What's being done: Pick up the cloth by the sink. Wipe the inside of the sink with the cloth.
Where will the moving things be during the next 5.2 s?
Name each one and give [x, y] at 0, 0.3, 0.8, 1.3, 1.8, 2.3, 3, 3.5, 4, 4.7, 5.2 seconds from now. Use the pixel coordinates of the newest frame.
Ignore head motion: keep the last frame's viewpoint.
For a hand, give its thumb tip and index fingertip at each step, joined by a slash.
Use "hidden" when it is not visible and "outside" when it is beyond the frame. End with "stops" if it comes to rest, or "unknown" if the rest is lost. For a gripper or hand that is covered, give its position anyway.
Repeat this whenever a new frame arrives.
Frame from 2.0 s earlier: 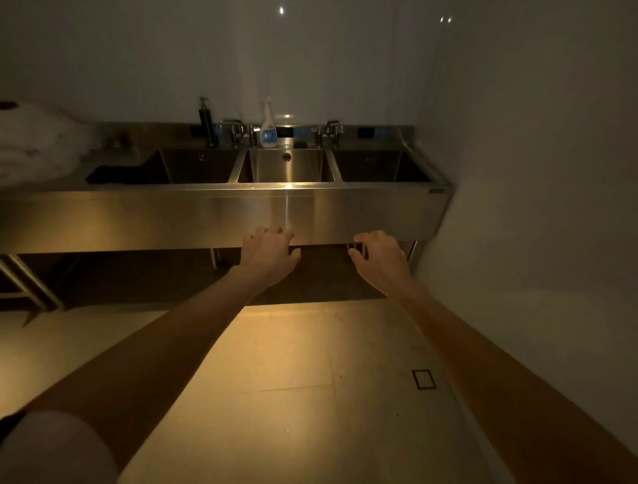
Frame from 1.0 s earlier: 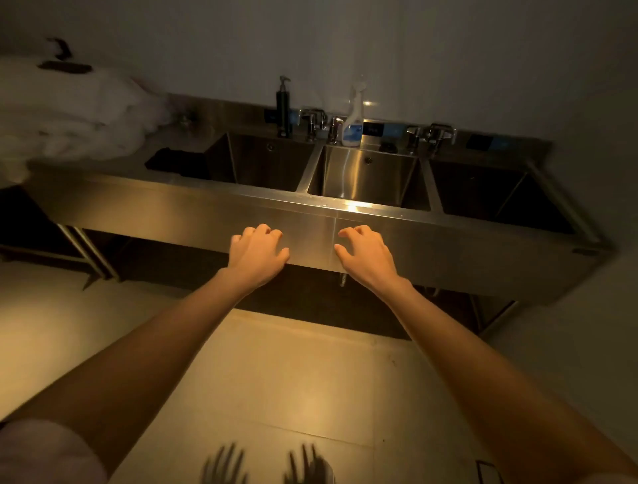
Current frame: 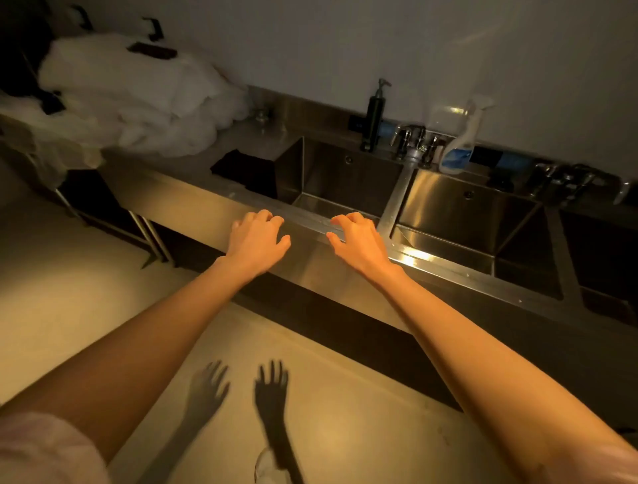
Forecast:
dark brown cloth: [245, 172] [245, 172] [245, 172] [245, 172] [245, 172] [245, 172] [241, 164] [260, 157] [304, 135] [369, 194] [416, 313]
left hand: [288, 234]/[280, 217] [240, 192]/[234, 179] [237, 190]/[233, 180] [246, 144]/[242, 138] [250, 139]/[248, 135] [238, 134]/[241, 128] [231, 140]/[236, 136] [261, 129]/[267, 126] [307, 112]/[317, 108] [374, 174]/[394, 167] [439, 267]/[470, 260]
right hand: [329, 231]/[333, 217] [276, 188]/[283, 179] [269, 194]/[275, 187] [280, 143]/[285, 139] [277, 140]/[282, 135] [239, 152]/[257, 142] [246, 168]/[254, 164] [269, 155]/[274, 150] [318, 130]/[324, 121] [384, 193]/[395, 179] [441, 318]/[452, 305]

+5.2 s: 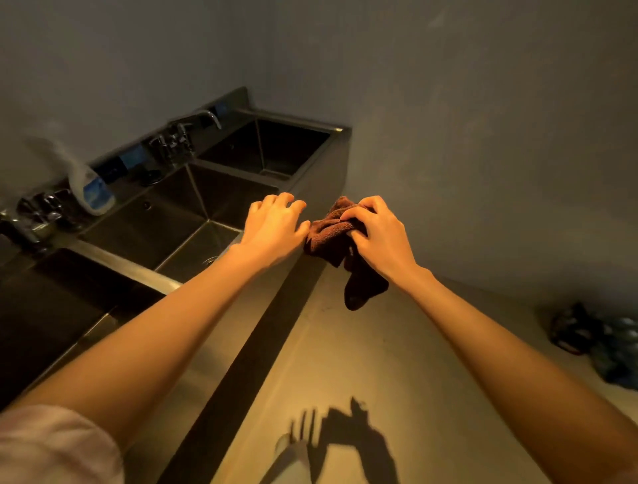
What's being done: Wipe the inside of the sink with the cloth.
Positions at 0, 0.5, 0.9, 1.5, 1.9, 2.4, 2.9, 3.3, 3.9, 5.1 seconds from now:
dark brown cloth: [343, 245] [352, 210] [343, 190] [357, 160] [360, 145] [335, 123] [296, 120] [276, 131] [270, 162] [267, 213]
left hand: [307, 219]/[301, 199] [322, 177]/[318, 163] [314, 161]/[310, 153] [335, 140]/[330, 135] [338, 126]/[333, 123] [317, 104]/[312, 100] [279, 107]/[274, 105] [258, 113]/[251, 112] [252, 152]/[243, 154] [245, 163]/[244, 168]
right hand: [353, 228]/[343, 218] [358, 191]/[353, 184] [345, 168]/[341, 162] [364, 143]/[359, 138] [367, 124]/[362, 120] [340, 104]/[336, 99] [296, 98]/[291, 96] [278, 112]/[272, 110] [272, 145]/[266, 145] [285, 201]/[265, 198]

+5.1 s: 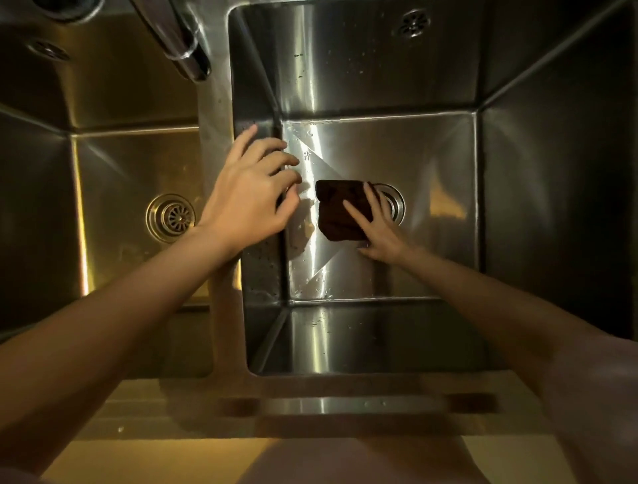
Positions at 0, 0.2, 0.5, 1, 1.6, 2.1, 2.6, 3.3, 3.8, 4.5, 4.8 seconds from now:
dark brown cloth: [341, 210] [342, 209] [344, 200] [332, 190] [330, 171] [325, 145] [312, 145] [310, 151] [307, 147] [360, 165] [344, 147]
left hand: [295, 182]/[294, 179] [295, 184]/[294, 180] [295, 182]/[295, 180] [290, 179]/[289, 178] [288, 178]/[286, 180] stops
right hand: [366, 245]/[347, 204] [376, 229]/[343, 205] [357, 191]/[360, 160] [314, 217]/[313, 189] [311, 191]/[306, 180] [311, 159]/[310, 137] [300, 164]/[296, 137] [299, 172]/[295, 151] [295, 160]/[290, 138] [347, 177]/[353, 155] [335, 161]/[334, 140]

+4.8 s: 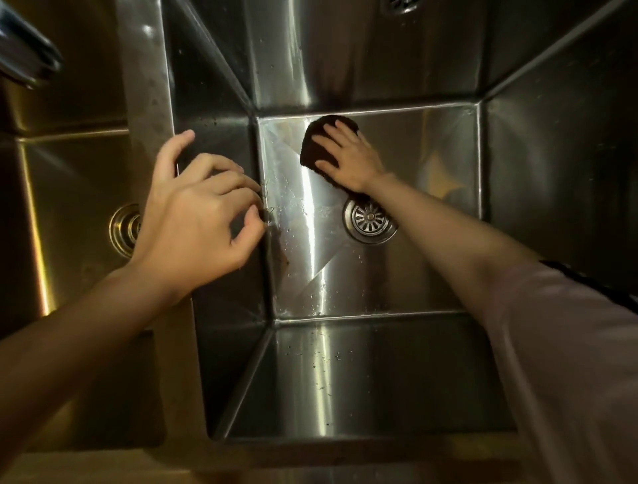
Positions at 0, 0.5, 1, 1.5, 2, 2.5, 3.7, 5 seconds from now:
dark brown cloth: [330, 147] [361, 149] [383, 167] [408, 179] [438, 171] [424, 150] [307, 181] [320, 213]
left hand: [253, 201]/[251, 201] [255, 201]/[254, 199] [256, 201]/[265, 174] [258, 204]/[264, 178] [257, 203]/[261, 185] [258, 202]/[261, 190] stops
right hand: [320, 163]/[318, 138] [350, 164]/[352, 138] [367, 174]/[376, 152] [387, 186]/[409, 162] [418, 167]/[444, 152] [404, 151]/[421, 129] [301, 204]/[294, 177] [315, 238]/[305, 211]

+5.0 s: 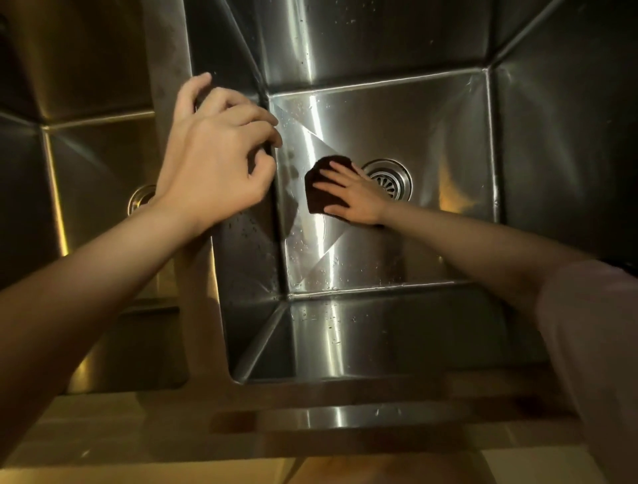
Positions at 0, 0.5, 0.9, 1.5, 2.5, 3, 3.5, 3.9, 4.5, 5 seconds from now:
dark brown cloth: [331, 186] [338, 225] [312, 230] [309, 236] [306, 265] [376, 228] [362, 236] [353, 270] [353, 219] [361, 235]
left hand: [267, 142]/[274, 140] [266, 145]/[272, 140] [272, 144]/[284, 129] [271, 142]/[281, 130] [273, 142]/[283, 135] [273, 141]/[279, 134] [273, 142]/[278, 135] [275, 143]/[280, 133] [275, 147]/[281, 142] [270, 145]/[278, 139]
right hand: [327, 210]/[316, 185] [344, 249]/[327, 225] [306, 257]/[293, 233] [302, 257]/[290, 234] [311, 288]/[292, 267] [377, 244]/[372, 216] [364, 255]/[355, 231] [354, 291]/[339, 270] [334, 230]/[346, 194] [327, 200]/[363, 185]

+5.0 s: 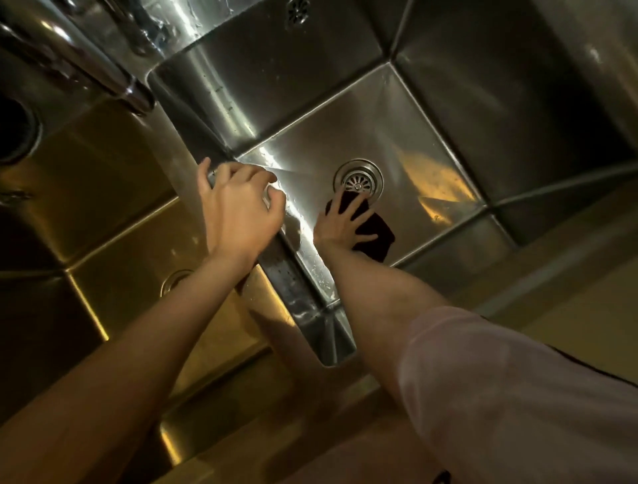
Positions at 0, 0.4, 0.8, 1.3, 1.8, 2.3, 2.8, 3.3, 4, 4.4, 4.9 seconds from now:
dark brown cloth: [361, 226] [359, 223] [397, 199] [420, 198] [436, 197] [434, 196] [423, 196] [410, 174] [393, 132] [384, 116] [369, 100]
right hand: [322, 212]/[343, 187] [330, 218]/[360, 213] [373, 193]/[400, 192] [398, 189]/[424, 194] [414, 185]/[440, 193] [411, 188]/[438, 192] [399, 189]/[424, 191] [387, 175]/[412, 169] [375, 149]/[391, 129] [374, 137]/[383, 114] [369, 122]/[370, 94]

